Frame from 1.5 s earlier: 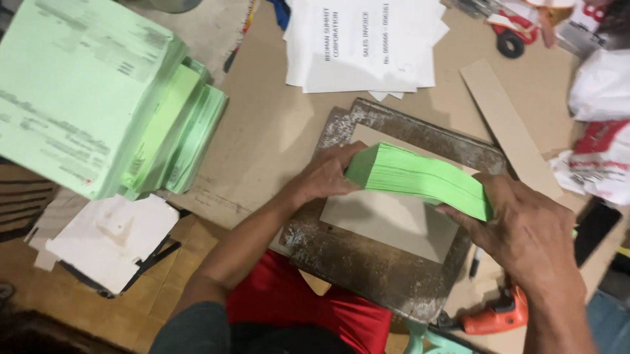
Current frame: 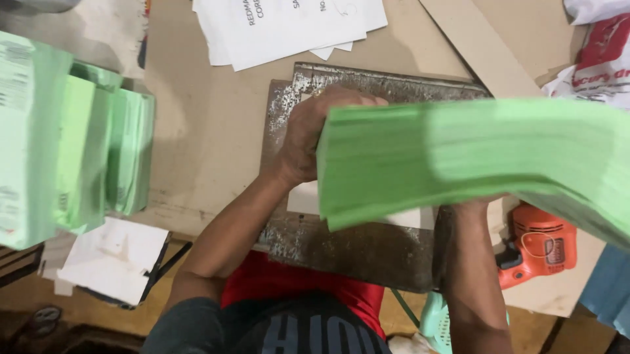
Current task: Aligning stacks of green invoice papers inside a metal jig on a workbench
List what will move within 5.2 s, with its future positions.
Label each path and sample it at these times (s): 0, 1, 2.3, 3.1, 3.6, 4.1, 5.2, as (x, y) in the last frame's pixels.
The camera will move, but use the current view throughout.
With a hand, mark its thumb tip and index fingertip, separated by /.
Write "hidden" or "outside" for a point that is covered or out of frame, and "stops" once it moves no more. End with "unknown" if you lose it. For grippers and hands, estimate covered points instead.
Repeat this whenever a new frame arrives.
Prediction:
stack of green invoices: (463, 152) (460, 157) (404, 211) (401, 203) (394, 207) (389, 199) (391, 192)
left hand: (367, 152)/(368, 105) (364, 140)/(359, 109) (417, 198)/(408, 165) (416, 200)/(413, 157) (414, 202)/(413, 176) (399, 145)/(397, 134) (326, 143)/(318, 105)
right hand: (421, 154)/(476, 168) (440, 143)/(483, 144) (374, 272)/(359, 267) (402, 252)/(439, 239) (396, 250)/(437, 237) (396, 245)/(442, 239) (508, 72)/(542, 55)

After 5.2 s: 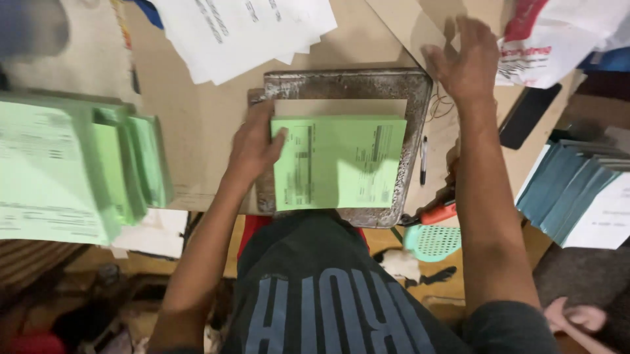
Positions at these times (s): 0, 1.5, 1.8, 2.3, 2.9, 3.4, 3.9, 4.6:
long cardboard strip: (418, 25) (408, 153) (406, 153) (425, 150) (331, 108) (323, 114) stops
left hand: (283, 132)/(273, 100) (298, 172)/(284, 161) (297, 174)/(281, 165) (278, 183)/(257, 176) (306, 201)/(323, 202) (310, 196)/(330, 202) (312, 194)/(331, 200) (303, 198)/(321, 203)
right hand: (424, 49)/(449, 32) (397, 163)/(404, 146) (393, 165)/(397, 161) (423, 161)/(434, 153) (335, 117)/(326, 108) (324, 127)/(311, 119) (329, 126)/(319, 119) (314, 134)/(304, 123)

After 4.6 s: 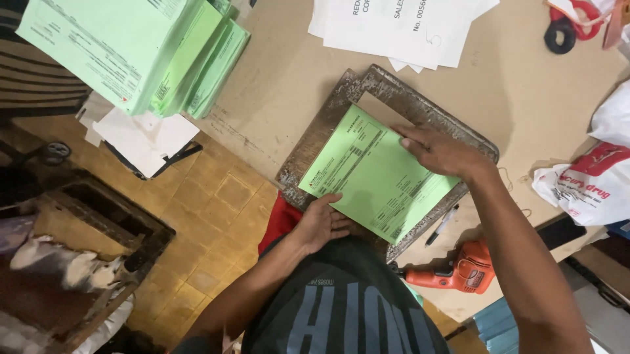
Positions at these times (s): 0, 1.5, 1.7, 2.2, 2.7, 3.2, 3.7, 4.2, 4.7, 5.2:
long cardboard strip: (408, 131) (408, 128) (406, 131) (403, 128) (508, 110) stops
left hand: (342, 189)/(339, 206) (322, 184)/(325, 198) (341, 184)/(345, 200) (342, 192)/(340, 205) (282, 167)/(281, 164) (347, 157)/(337, 135) (352, 124)/(346, 98) (358, 111)/(363, 100) (354, 109)/(358, 100) (349, 113)/(352, 104)
right hand: (400, 139)/(388, 125) (402, 134)/(394, 118) (411, 139)/(398, 126) (428, 142)/(420, 135) (559, 120)/(559, 111) (453, 189)/(465, 180) (450, 184)/(455, 178) (452, 179)/(457, 173) (449, 181)/(457, 174) (443, 174)/(445, 171)

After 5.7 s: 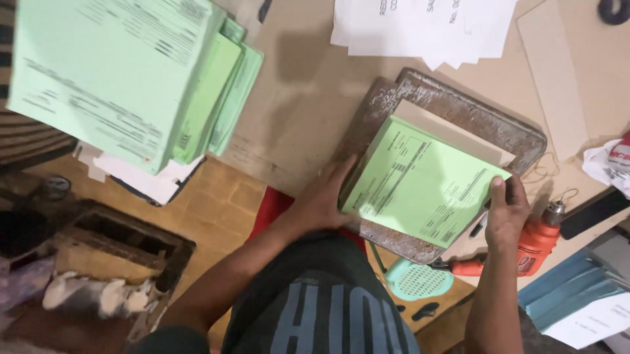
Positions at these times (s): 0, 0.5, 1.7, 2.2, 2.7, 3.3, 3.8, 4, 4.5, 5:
stack of green invoices: (425, 182) (426, 183) (429, 180) (439, 178) (432, 181) (427, 183) (439, 181) (445, 181) (432, 183) (435, 182)
long cardboard strip: (551, 81) (551, 81) (551, 81) (551, 81) (596, 106) (469, 230) (477, 205) (482, 203) (468, 204) (466, 142)
left hand: (362, 214)/(355, 156) (341, 201)/(351, 175) (350, 193)/(357, 171) (393, 178)/(371, 149) (390, 180)/(379, 153) (396, 174)/(386, 162) (392, 170)/(356, 161) (392, 171)/(363, 162) (385, 169)/(364, 162) (346, 209)/(372, 219)
right hand: (498, 177)/(494, 180) (500, 177)/(500, 169) (501, 177)/(504, 167) (561, 104)/(587, 87) (614, 102)/(613, 112) (483, 237)/(478, 237) (493, 229)/(494, 216) (497, 225)/(503, 206) (472, 223)/(475, 209) (517, 164)/(507, 146)

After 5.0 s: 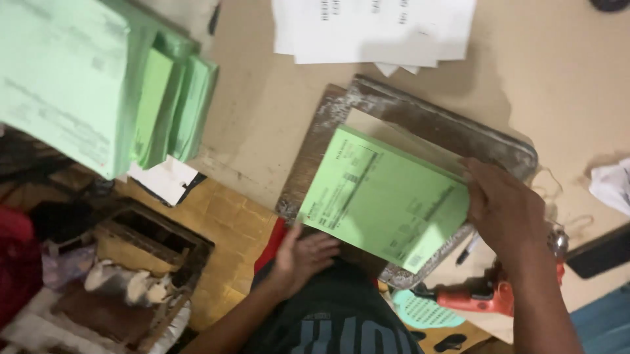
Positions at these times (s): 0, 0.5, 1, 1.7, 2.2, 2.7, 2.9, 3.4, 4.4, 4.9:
long cardboard strip: (433, 155) (404, 152) (405, 148) (413, 147) (410, 155) (422, 160) (420, 160) (482, 97) (506, 90) (506, 90)
left hand: (294, 222)/(330, 235) (306, 208)/(356, 222) (309, 205)/(355, 224) (329, 215)/(368, 225) (345, 220)/(382, 230) (353, 219)/(387, 230) (353, 218)/(386, 229) (338, 252)/(329, 261) (338, 138)/(347, 117) (336, 134)/(344, 124)
right hand: (476, 184)/(466, 162) (414, 168)/(400, 146) (410, 165)/(396, 142) (414, 163)/(405, 140) (432, 171)/(413, 150) (438, 177)/(422, 154) (437, 176)/(420, 154) (522, 104)/(513, 80) (477, 195)/(481, 182) (476, 192)/(477, 179)

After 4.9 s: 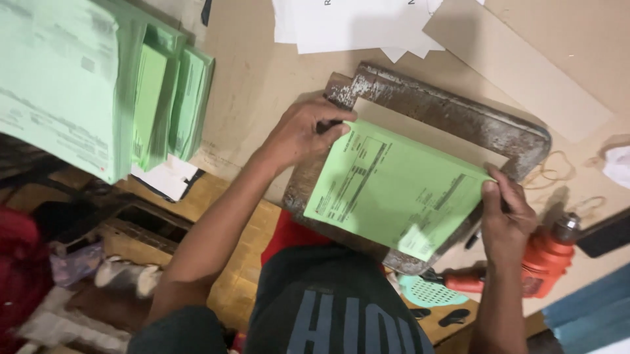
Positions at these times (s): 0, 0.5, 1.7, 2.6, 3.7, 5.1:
stack of green invoices: (396, 190) (395, 184) (409, 177) (389, 173) (402, 176) (395, 169)
left hand: (347, 130)/(354, 118) (347, 123)/(350, 121) (326, 207)/(318, 172) (419, 241)/(423, 203) (359, 150)/(363, 120) (425, 227)/(436, 205)
right hand: (491, 182)/(492, 169) (487, 190)/(486, 171) (442, 230)/(446, 222) (438, 228)/(446, 219) (442, 229)/(451, 223) (440, 227)/(442, 220)

